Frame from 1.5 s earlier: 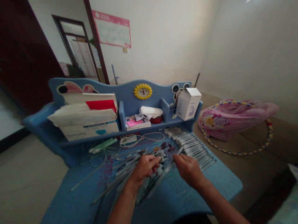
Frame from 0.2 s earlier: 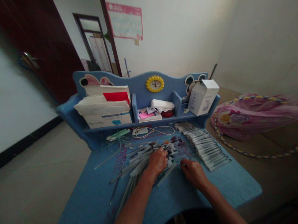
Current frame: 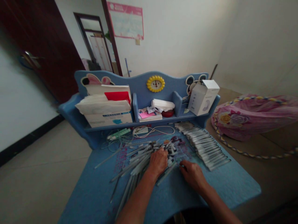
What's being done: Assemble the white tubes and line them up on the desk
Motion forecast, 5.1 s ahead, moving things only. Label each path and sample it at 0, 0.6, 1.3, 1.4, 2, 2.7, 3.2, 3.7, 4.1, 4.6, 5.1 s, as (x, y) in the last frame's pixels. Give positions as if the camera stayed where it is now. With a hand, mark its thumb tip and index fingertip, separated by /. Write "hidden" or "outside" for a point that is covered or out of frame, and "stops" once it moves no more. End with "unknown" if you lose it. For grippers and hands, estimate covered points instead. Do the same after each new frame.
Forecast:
white tube pen: hidden hidden hidden hidden hidden (175, 166) (179, 166) (180, 164) (182, 164) (188, 160) (170, 155)
thin dark pen refill: hidden hidden (166, 174) (166, 175) (178, 159) (194, 162) (192, 159) (194, 157) (190, 159) (193, 157) hidden
left hand: (167, 158)/(167, 158) (164, 156)/(165, 156) (162, 155)/(163, 154) (162, 154)/(163, 154) (175, 161)/(175, 162) (173, 169)/(175, 170) (178, 168)/(179, 170) (179, 167)/(181, 169) (181, 167)/(184, 168) (191, 162)/(190, 163) (174, 151)/(174, 151)
right hand: (182, 167)/(179, 167) (181, 167)/(180, 167) (175, 170)/(172, 169) (175, 171)/(171, 170) (180, 155)/(181, 159) (202, 156)/(202, 160) (203, 154)/(203, 157) (206, 152)/(206, 155) (197, 154)/(195, 158) (191, 162)/(192, 154) (192, 155)/(188, 154)

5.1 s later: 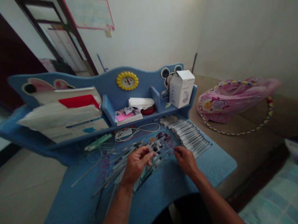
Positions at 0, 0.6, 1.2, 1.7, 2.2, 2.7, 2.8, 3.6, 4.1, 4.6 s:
white tube pen: (150, 158) (145, 156) (154, 163) (157, 171) (157, 172) (161, 171) (164, 169) (166, 167) (164, 166) (166, 167)
small dark pen tip: hidden (162, 139) (165, 145) (169, 151) (165, 153) (170, 157) (172, 159) hidden hidden hidden
left hand: (153, 153)/(154, 153) (149, 153)/(150, 146) (158, 160)/(160, 150) (165, 167)/(167, 156) (166, 164)/(167, 156) (168, 165)/(171, 162) (169, 167)/(172, 165) (165, 171)/(169, 173) stops
right hand: (175, 151)/(173, 151) (165, 141)/(163, 141) (166, 146)/(166, 145) (170, 151)/(168, 150) (168, 154)/(166, 154) (172, 157)/(171, 157) (173, 160)/(171, 159) (169, 163)/(174, 173) (168, 163)/(172, 173) (168, 164)/(170, 170)

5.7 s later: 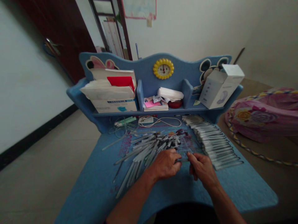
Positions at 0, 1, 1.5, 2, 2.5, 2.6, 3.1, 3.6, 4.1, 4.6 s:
white tube pen: (182, 160) (175, 152) (158, 142) (157, 141) (156, 140) (156, 140) (156, 140) (157, 140) (162, 143) (162, 143)
left hand: (180, 164)/(180, 165) (172, 158)/(172, 158) (163, 140)/(161, 141) (158, 135)/(157, 136) (157, 134)/(156, 136) (157, 134)/(156, 136) (157, 134)/(156, 137) (157, 134)/(156, 137) (161, 137)/(160, 139) (162, 138)/(162, 140)
right hand: (187, 153)/(190, 167) (181, 148)/(181, 153) (179, 152)/(178, 156) (181, 165)/(179, 165) (179, 163)/(177, 164) (180, 161)/(178, 161) (176, 158)/(173, 157) (174, 159)/(173, 160) (171, 157)/(172, 158) (172, 157)/(171, 154)

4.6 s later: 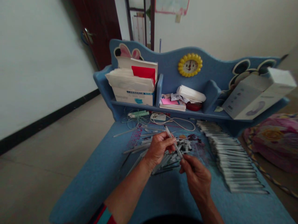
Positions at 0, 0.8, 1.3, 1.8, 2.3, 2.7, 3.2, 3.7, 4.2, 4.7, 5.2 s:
white tube pen: (175, 144) (174, 143) (179, 148) (180, 169) (216, 139) (222, 136) hidden hidden hidden hidden hidden
thin dark pen refill: hidden hidden hidden hidden hidden hidden hidden hidden (195, 154) (199, 157) (204, 164)
left hand: (176, 139)/(175, 140) (175, 138)/(174, 140) (182, 141)/(179, 145) (191, 158)/(184, 160) (183, 143)/(181, 151) (177, 141)/(174, 146) (175, 143)/(174, 147) (175, 144)/(174, 148) (178, 153)/(177, 155) (185, 159)/(186, 161) (182, 157)/(181, 158)
right hand: (183, 162)/(182, 158) (183, 159)/(180, 157) (186, 157)/(183, 151) (196, 161)/(185, 150) (232, 142)/(225, 143) (239, 141)/(233, 141) (205, 150)/(202, 152) (191, 152)/(188, 153) (198, 156)/(196, 158) (199, 156)/(198, 155) (209, 162)/(207, 163)

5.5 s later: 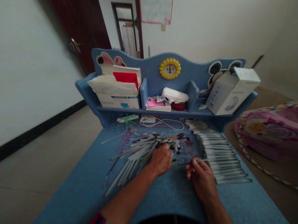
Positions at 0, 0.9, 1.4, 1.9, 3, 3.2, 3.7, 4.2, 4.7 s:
thin dark pen refill: (190, 162) (188, 163) (188, 169) (194, 172) (193, 177) (195, 178) (196, 181) (194, 181) (192, 180)
left hand: (172, 158)/(172, 160) (168, 149)/(169, 148) (163, 148)/(164, 147) (163, 155)/(164, 155) (146, 164)/(149, 166) (146, 170)/(149, 170) (135, 177)/(138, 178) (142, 170)/(145, 171) (152, 158)/(152, 156)
right hand: (193, 161)/(192, 162) (194, 166)/(193, 164) (194, 170)/(192, 169) (202, 173)/(199, 171) (201, 177)/(198, 176) (203, 180)/(200, 177) (203, 183)/(200, 178) (201, 183)/(199, 179) (199, 181)/(196, 179)

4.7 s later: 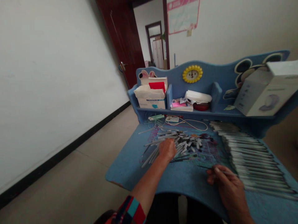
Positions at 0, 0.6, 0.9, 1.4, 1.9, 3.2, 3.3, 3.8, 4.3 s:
thin dark pen refill: (209, 168) (209, 164) (194, 155) (190, 158) (182, 161) hidden hidden hidden hidden
white tube pen: hidden (166, 146) (170, 159) (168, 163) (172, 165) (165, 158) (165, 158) (170, 160) (170, 160)
small dark pen tip: hidden hidden hidden hidden hidden (196, 154) (195, 153) (179, 155) (176, 157)
left hand: (174, 146)/(174, 145) (168, 148)/(169, 147) (173, 161)/(176, 160) (172, 165)/(175, 164) (176, 170)/(178, 171) (165, 158)/(166, 157) (166, 159)/(167, 158) (168, 162)/(170, 162) (169, 164)/(172, 165)
right hand: (215, 169)/(213, 169) (214, 163)/(213, 163) (205, 150)/(205, 152) (201, 153)/(202, 154) (185, 161)/(186, 154) (196, 154)/(195, 155) (193, 153)/(193, 154) (178, 156)/(181, 154) (174, 159)/(178, 157)

